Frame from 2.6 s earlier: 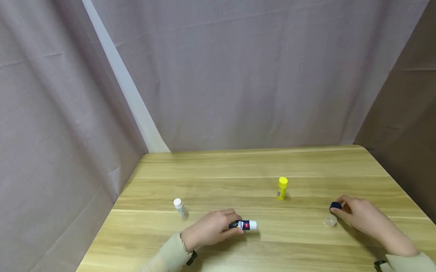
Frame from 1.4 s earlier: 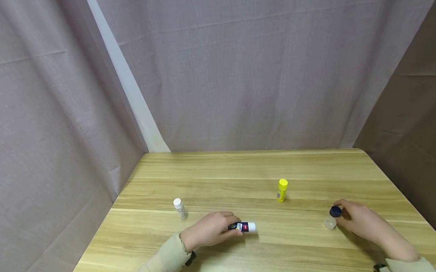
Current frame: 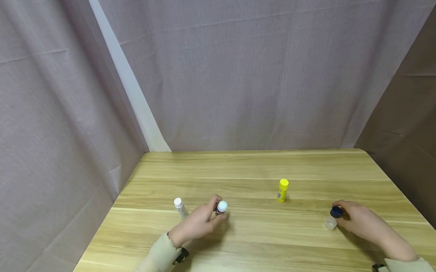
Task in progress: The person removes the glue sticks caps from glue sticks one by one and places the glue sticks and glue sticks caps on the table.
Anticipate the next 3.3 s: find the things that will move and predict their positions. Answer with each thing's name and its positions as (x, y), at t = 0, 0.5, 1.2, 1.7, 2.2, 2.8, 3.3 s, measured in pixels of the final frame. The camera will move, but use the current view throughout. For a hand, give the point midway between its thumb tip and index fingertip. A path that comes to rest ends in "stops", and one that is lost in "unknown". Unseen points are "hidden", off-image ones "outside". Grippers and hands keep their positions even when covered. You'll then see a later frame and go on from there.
dark blue glue stick: (221, 209) (212, 204) (209, 202) (209, 202) (207, 202) (209, 206) (209, 206)
left hand: (232, 210) (225, 206) (220, 203) (220, 203) (219, 202) (218, 191) (232, 183)

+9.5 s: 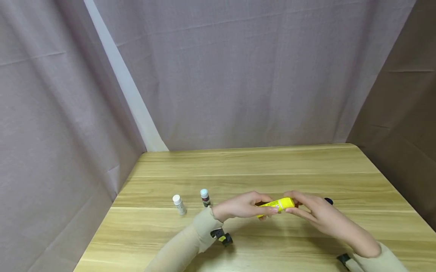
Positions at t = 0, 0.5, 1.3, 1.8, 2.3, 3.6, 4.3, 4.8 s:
yellow glue stick: (271, 208) (270, 204) (269, 207) (270, 210) (270, 211) (265, 214) (257, 211) (246, 208)
yellow cap: (287, 202) (287, 203) (286, 207) (286, 210) (286, 211) (282, 216) (303, 212) (319, 209)
left hand: (282, 211) (282, 211) (282, 213) (282, 215) (280, 215) (275, 219) (266, 215) (257, 212)
right hand: (290, 204) (291, 206) (289, 208) (291, 212) (288, 212) (282, 219) (302, 214) (317, 210)

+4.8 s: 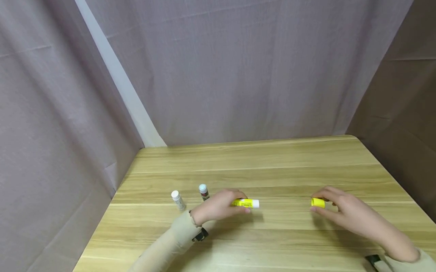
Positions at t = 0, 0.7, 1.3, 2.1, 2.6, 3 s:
yellow glue stick: (245, 203) (244, 204) (243, 204) (242, 206) (242, 205) (234, 195)
yellow cap: (318, 202) (321, 200) (332, 198) (349, 210) stops
left hand: (256, 207) (254, 207) (254, 208) (253, 209) (253, 208) (246, 198)
right hand: (317, 204) (322, 201) (336, 198) (350, 208) stops

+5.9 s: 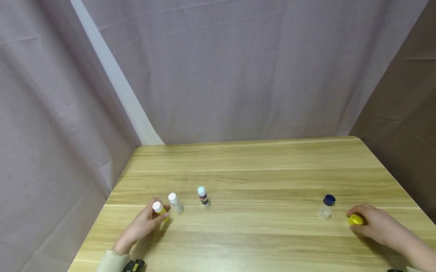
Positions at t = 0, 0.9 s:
left hand: (175, 210) (168, 203)

